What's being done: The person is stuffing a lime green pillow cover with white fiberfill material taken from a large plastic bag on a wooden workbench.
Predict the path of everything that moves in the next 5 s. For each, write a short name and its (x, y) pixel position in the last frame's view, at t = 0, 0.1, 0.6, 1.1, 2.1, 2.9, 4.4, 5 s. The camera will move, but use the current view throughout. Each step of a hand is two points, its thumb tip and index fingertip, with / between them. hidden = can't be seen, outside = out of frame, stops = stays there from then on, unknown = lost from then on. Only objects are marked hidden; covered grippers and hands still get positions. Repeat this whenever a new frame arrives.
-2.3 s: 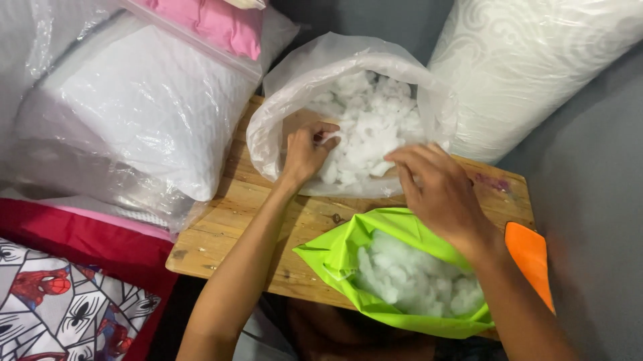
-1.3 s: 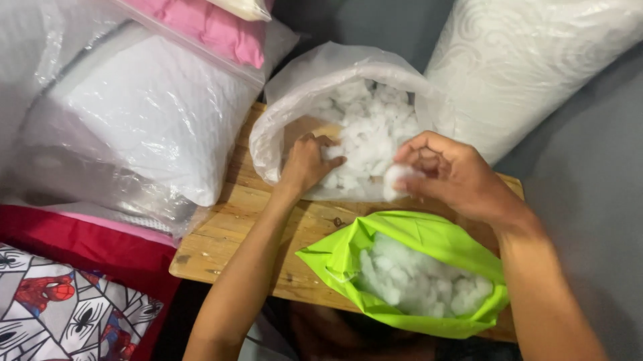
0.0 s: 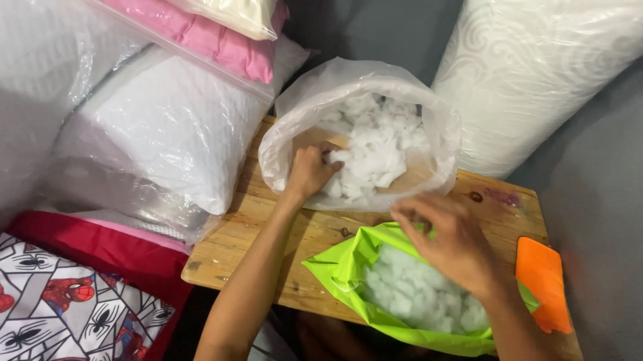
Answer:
white fiberfill tuft: hidden hidden (339, 157) (355, 136) (371, 154) (479, 252) (487, 285) (507, 310)
left hand: (338, 165)/(335, 150) (341, 165)/(338, 149) (348, 166)/(343, 155) (349, 179)/(338, 161) (370, 161)/(363, 146) (390, 216)/(403, 203) (423, 285)/(418, 270) (418, 318)/(414, 323)
right hand: (396, 217)/(392, 209) (382, 177)/(377, 165) (348, 153)/(351, 152) (372, 130)/(374, 127) (386, 154)/(388, 146) (499, 272)/(487, 225) (503, 291)/(507, 283) (510, 319)/(525, 322)

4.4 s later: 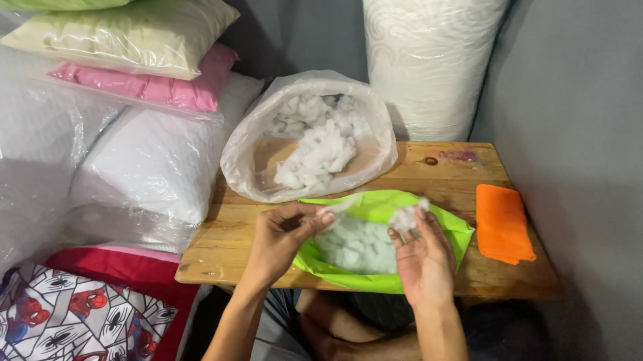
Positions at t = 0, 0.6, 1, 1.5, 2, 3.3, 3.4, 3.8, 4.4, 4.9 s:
white fiberfill tuft: (406, 217) (420, 231) hidden hidden hidden hidden hidden hidden hidden hidden
white fiberfill tuft: hidden hidden hidden hidden hidden hidden hidden (283, 162) (274, 150) (345, 222)
left hand: (330, 220)/(328, 211) (366, 264)/(365, 270) (324, 228)/(310, 203) (316, 215)/(331, 188) (305, 220)/(327, 185) (262, 162)/(272, 161) (262, 147)/(269, 156) (277, 176)/(274, 179) (261, 153)/(266, 157) (347, 242)/(342, 214)
right hand: (418, 218)/(422, 212) (423, 238)/(436, 237) (375, 241)/(370, 240) (379, 213)/(373, 213) (340, 237)/(341, 221) (404, 246)/(401, 238) (399, 244)/(394, 239) (394, 251)/(390, 247) (372, 233)/(373, 224) (359, 228)/(365, 220)

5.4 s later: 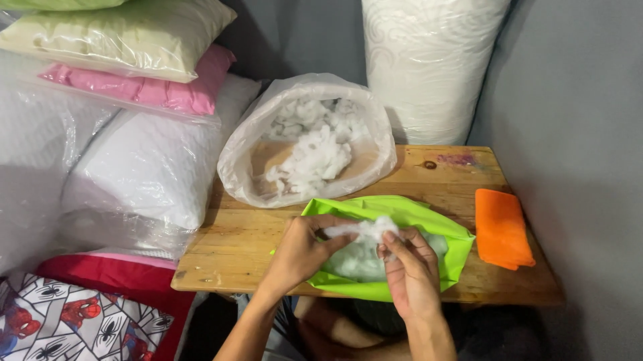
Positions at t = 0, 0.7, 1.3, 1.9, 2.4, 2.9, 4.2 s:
white fiberfill tuft: (370, 232) (407, 233) (440, 228) hidden hidden hidden hidden
left hand: (354, 236)/(357, 223) (372, 255)/(367, 221) (354, 248)/(353, 237) (335, 202)/(351, 198) (335, 202)/(348, 201) (326, 208)/(350, 192) (310, 221)/(353, 195)
right hand: (387, 237)/(398, 236) (412, 241)/(413, 238) (449, 244)/(460, 241) (367, 212)/(364, 209) (332, 238)/(336, 233) (348, 228)/(351, 212) (332, 248)/(336, 245)

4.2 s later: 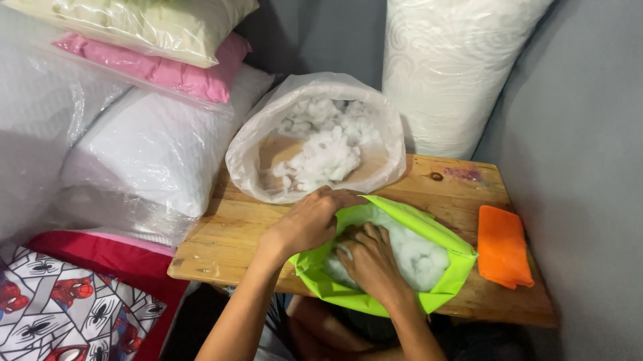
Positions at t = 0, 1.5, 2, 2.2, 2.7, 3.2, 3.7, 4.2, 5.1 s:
lime green pillow cover: (384, 254) (369, 254) (369, 254) (369, 254) (377, 250) (392, 253) (389, 253) (390, 258) (375, 257)
small white fiberfill tuft: hidden (279, 157) (280, 168) (310, 169) (442, 200) hidden hidden hidden hidden
left hand: (321, 222)/(366, 200) (271, 161)/(276, 162) (278, 168)/(281, 162) (302, 185)/(304, 158) (348, 240)/(359, 235) (342, 242)/(352, 221) (316, 233)/(320, 214) (316, 226)/(320, 210) (318, 148)/(315, 148)
right hand: (337, 251)/(341, 249) (389, 249)/(390, 236) (279, 166)/(268, 153) (316, 166)/(315, 152) (436, 199)/(442, 194) (393, 247)/(368, 223) (353, 252)/(347, 243) (347, 256)/(337, 235) (390, 255)/(386, 243)

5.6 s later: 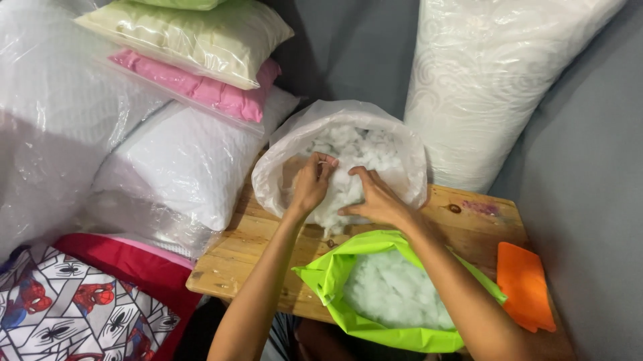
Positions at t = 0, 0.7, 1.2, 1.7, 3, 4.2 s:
large white fiberfill clump: (342, 186) (339, 173) (339, 159) (352, 148) (463, 259) (456, 286)
left hand: (335, 161)/(334, 164) (330, 155)/(329, 148) (343, 167)/(334, 149) (352, 162)/(333, 129) (373, 300)/(386, 271) (418, 328)/(402, 270)
right hand: (341, 213)/(350, 175) (364, 199)/(361, 173) (339, 150)/(340, 142) (370, 125)/(368, 130) (473, 251)/(468, 247) (459, 275)/(457, 269)

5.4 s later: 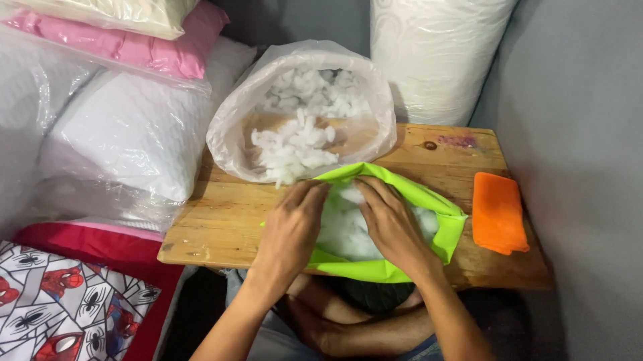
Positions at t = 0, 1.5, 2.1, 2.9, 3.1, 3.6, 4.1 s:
lime green pillow cover: (377, 223) (376, 228) (380, 231) (377, 228) (373, 226) (361, 231) (373, 219)
left hand: (323, 199)/(331, 187) (305, 196)/(303, 203) (296, 193)/(299, 204) (306, 193)/(308, 209) (305, 192)/(307, 205) (381, 206)/(395, 182) (389, 169)/(390, 163)
right hand: (362, 202)/(350, 186) (339, 211)/(328, 192) (326, 236)/(321, 229) (355, 236)/(377, 222) (407, 242)/(405, 221) (425, 230)/(420, 217) (434, 222)/(430, 204)

